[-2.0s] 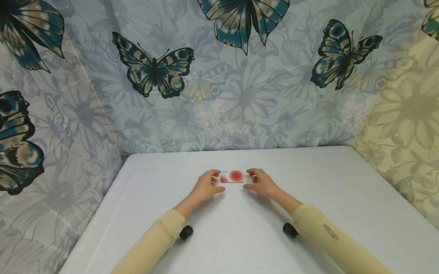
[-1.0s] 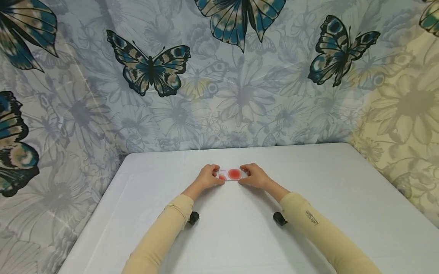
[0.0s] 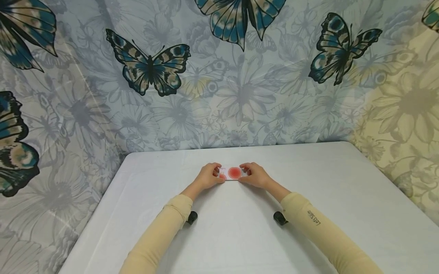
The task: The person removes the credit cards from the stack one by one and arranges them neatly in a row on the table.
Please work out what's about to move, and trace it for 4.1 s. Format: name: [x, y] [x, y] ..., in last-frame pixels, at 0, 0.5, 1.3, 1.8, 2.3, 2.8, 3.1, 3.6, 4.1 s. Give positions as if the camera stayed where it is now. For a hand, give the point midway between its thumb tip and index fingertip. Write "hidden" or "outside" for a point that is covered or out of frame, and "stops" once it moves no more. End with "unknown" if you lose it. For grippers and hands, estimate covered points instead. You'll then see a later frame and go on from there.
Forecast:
white card with red circles: [230, 174] [231, 172] [222, 185] [209, 200] [192, 210] [172, 213] [165, 212] [161, 211] [161, 212]
left hand: [229, 174] [228, 173] [219, 187] [206, 202] [189, 211] [169, 216] [162, 215] [157, 214] [157, 214]
right hand: [246, 174] [246, 173] [238, 186] [226, 201] [209, 211] [190, 215] [182, 213] [178, 213] [178, 213]

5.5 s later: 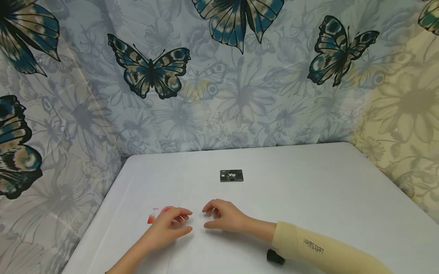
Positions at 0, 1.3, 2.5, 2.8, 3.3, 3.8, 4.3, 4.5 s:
left hand: [198, 222] [234, 232] [236, 200] [234, 192] [233, 182] [230, 178] stops
right hand: [210, 221] [242, 232] [247, 198] [246, 190] [246, 180] [247, 175] stops

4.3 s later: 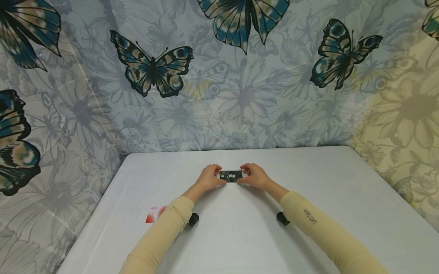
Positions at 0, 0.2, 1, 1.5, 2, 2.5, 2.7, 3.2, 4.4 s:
black VIP card: [231, 176] [231, 176] [232, 176] [232, 175] [232, 175] [233, 175] [232, 176] [231, 182] [220, 202]
left hand: [230, 176] [229, 177] [229, 177] [230, 176] [230, 175] [229, 175] [229, 177] [228, 183] [216, 205]
right hand: [246, 175] [245, 176] [245, 177] [245, 176] [245, 175] [245, 174] [245, 176] [244, 183] [235, 203]

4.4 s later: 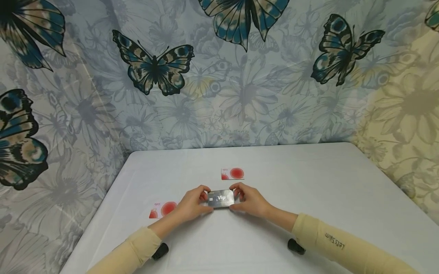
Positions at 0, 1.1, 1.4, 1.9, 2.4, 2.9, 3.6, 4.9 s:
black VIP card: [221, 199] [204, 206] [198, 207] [192, 208] stops
left hand: [218, 201] [199, 209] [194, 211] [189, 211] [188, 211] [188, 211] [188, 211] [217, 222]
right hand: [236, 199] [218, 209] [213, 209] [208, 210] [207, 211] [207, 211] [207, 211] [229, 218]

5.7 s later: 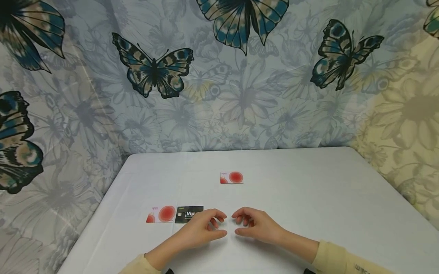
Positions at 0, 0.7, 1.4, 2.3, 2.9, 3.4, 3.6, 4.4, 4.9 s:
left hand: [233, 228] [242, 220] [237, 200] [229, 180] [230, 177] [230, 178] [229, 178] [230, 177] [231, 175]
right hand: [240, 227] [249, 215] [248, 196] [248, 181] [248, 178] stops

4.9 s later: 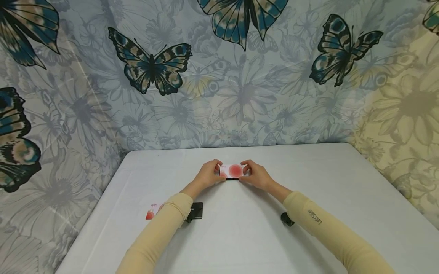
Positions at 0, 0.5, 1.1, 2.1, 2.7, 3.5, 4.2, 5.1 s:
white card with red circles: [231, 171] [231, 173] [230, 179] [228, 193] [226, 202] [221, 207] [217, 209] [217, 210]
left hand: [230, 172] [230, 173] [228, 179] [225, 194] [222, 203] [217, 210] [214, 211] [213, 211]
right hand: [247, 172] [247, 173] [246, 180] [245, 194] [242, 203] [237, 208] [233, 210] [233, 211]

